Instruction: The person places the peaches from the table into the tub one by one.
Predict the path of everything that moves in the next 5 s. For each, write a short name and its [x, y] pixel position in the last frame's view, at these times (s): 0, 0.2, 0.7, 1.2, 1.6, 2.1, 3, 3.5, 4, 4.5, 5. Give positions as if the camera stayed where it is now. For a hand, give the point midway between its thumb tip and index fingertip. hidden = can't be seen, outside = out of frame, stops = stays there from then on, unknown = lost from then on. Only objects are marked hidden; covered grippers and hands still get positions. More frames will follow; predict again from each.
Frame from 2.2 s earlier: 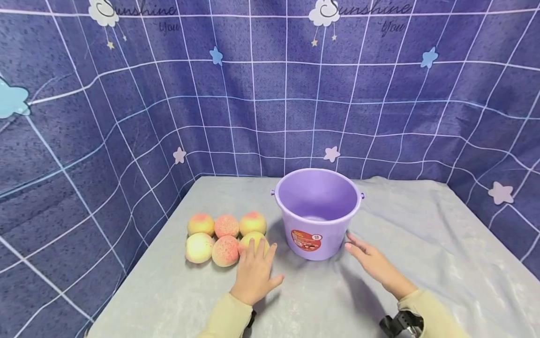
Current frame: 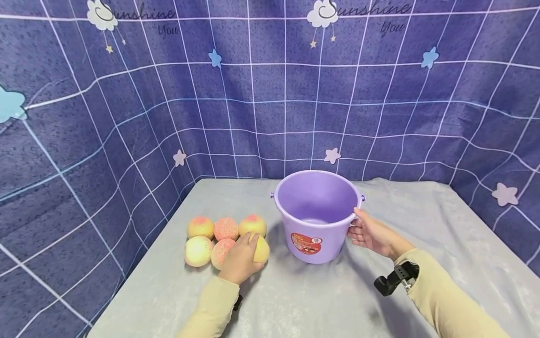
yellow peach with pink blush: [256, 250] [256, 250] [255, 250] [256, 249] [255, 250] [255, 249] [255, 246] [256, 244] stops
left hand: [254, 250] [254, 250] [254, 251] [254, 251] [253, 250] [254, 250] [252, 246] [253, 244] [252, 239] [252, 239] [251, 234]

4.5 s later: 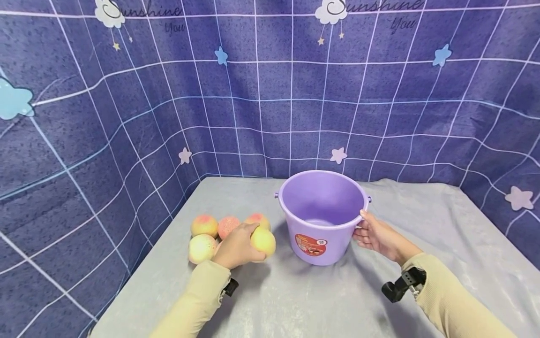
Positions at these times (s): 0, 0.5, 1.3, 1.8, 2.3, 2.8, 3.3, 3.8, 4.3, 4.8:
yellow peach with pink blush: [262, 242] [260, 241] [257, 235] [260, 226] [258, 219] [267, 207] [273, 200] [283, 196] [295, 187] [305, 184]
left hand: [256, 238] [255, 234] [254, 228] [254, 220] [252, 211] [262, 200] [270, 199] [278, 191] [288, 177] [299, 176]

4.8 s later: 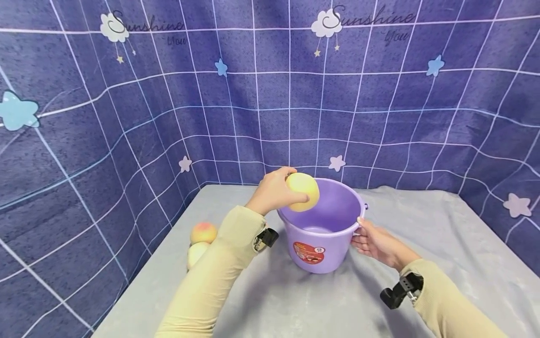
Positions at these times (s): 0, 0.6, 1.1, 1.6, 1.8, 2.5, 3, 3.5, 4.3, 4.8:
yellow peach with pink blush: [302, 192] [309, 190] [311, 192] [310, 197] [313, 196] [314, 197] [318, 198] [313, 197] [316, 198] [317, 200]
left hand: [297, 184] [303, 183] [304, 181] [308, 191] [310, 192] [310, 196] [315, 197] [311, 197] [314, 199] [315, 200]

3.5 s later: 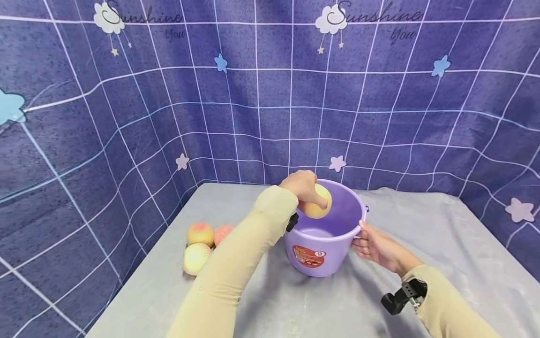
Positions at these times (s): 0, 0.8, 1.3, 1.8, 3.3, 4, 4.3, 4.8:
yellow peach with pink blush: [316, 201] [318, 201] [320, 203] [323, 207] [309, 234] stops
left hand: [312, 199] [316, 201] [316, 202] [318, 206] [305, 195] [274, 201] [263, 206] [245, 222]

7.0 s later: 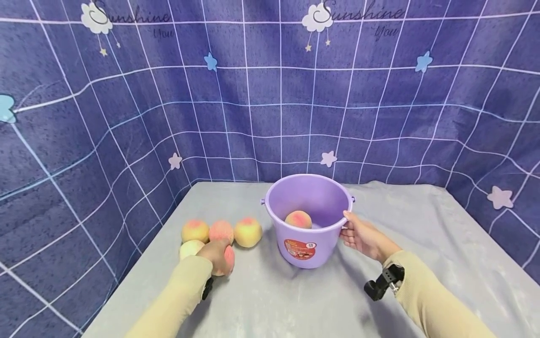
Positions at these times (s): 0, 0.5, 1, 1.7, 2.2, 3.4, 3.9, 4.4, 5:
speckled pink peach: [222, 259] [222, 258] [219, 244] [219, 234] [225, 221] [232, 199] [242, 197] [257, 196] [278, 194]
left hand: [224, 260] [223, 256] [221, 244] [221, 234] [229, 221] [235, 197] [245, 195] [261, 196] [282, 195]

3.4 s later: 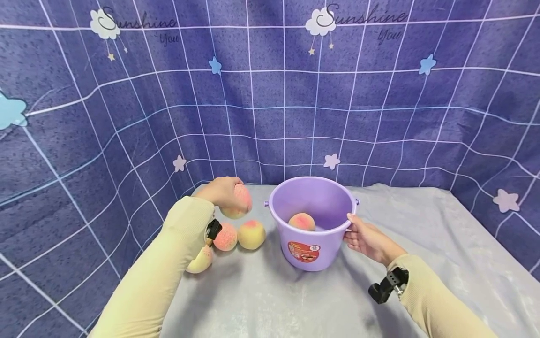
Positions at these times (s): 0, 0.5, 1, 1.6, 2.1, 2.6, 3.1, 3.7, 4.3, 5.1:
speckled pink peach: [236, 201] [246, 199] [261, 198] [282, 196] [296, 196] [307, 199] [309, 202] stops
left hand: [239, 199] [249, 198] [264, 198] [285, 197] [297, 190] [308, 195] [312, 198] [312, 208] [312, 211] [311, 206]

